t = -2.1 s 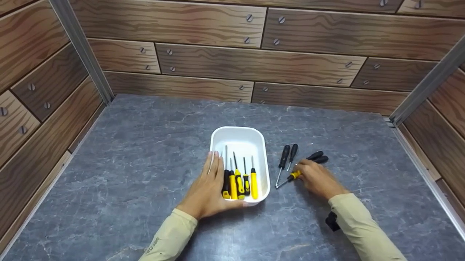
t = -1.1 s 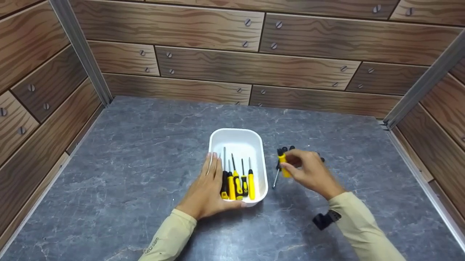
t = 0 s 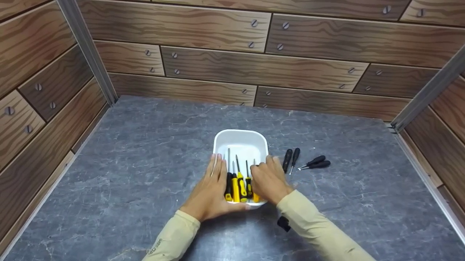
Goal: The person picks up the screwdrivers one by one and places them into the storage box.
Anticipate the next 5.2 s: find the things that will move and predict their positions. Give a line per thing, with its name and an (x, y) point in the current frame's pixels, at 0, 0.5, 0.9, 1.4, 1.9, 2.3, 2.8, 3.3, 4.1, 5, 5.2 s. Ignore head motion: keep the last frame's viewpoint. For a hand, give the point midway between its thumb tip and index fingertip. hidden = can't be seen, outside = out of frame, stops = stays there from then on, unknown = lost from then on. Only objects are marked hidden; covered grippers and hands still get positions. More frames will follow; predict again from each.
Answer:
yellow screwdriver with black collar: (258, 164) (258, 161) hidden hidden hidden (262, 185) stops
small black screwdriver: (317, 165) (317, 165) (317, 165) (317, 165) (317, 165) (314, 166) (312, 167) (315, 171) (300, 158) (248, 179) (247, 181)
right hand: (264, 179) (264, 184) (262, 183) (264, 182) (262, 181) (293, 154) (324, 167) (326, 173) (305, 167) (250, 185) (249, 185)

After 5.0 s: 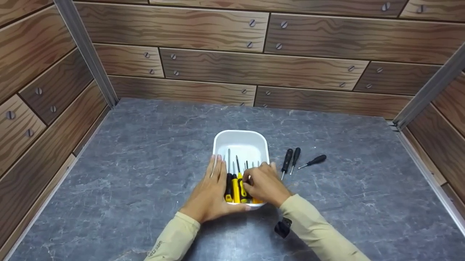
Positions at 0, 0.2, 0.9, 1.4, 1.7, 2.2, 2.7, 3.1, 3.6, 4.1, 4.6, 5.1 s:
small black screwdriver: (315, 161) (315, 161) (315, 161) (312, 162) (310, 163) (317, 171) (303, 166) (279, 166) (253, 181) (251, 176) stops
right hand: (251, 185) (249, 185) (275, 160) (319, 156) (317, 165) (324, 174) (308, 171) (280, 166) (256, 178) stops

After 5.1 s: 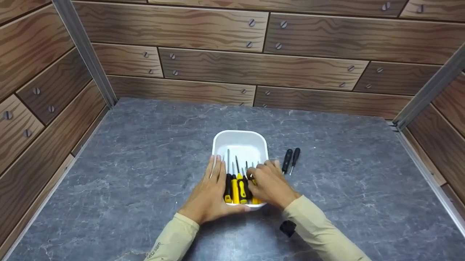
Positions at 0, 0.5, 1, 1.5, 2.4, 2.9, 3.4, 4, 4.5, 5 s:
slim black screwdriver: (295, 159) (295, 159) (294, 161) (301, 163) (294, 153) (243, 166) (234, 177) (236, 185) stops
right hand: (257, 182) (292, 146) (302, 160) (305, 168) (296, 158) (248, 167) (240, 181) (244, 173) (281, 154) (295, 169)

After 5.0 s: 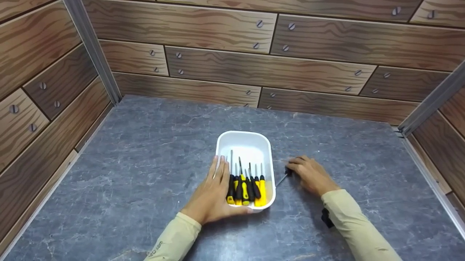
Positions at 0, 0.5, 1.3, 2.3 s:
long black screwdriver: (288, 173) (300, 171) (271, 157) (260, 168)
right hand: (299, 172) (306, 173) (272, 159) (265, 184)

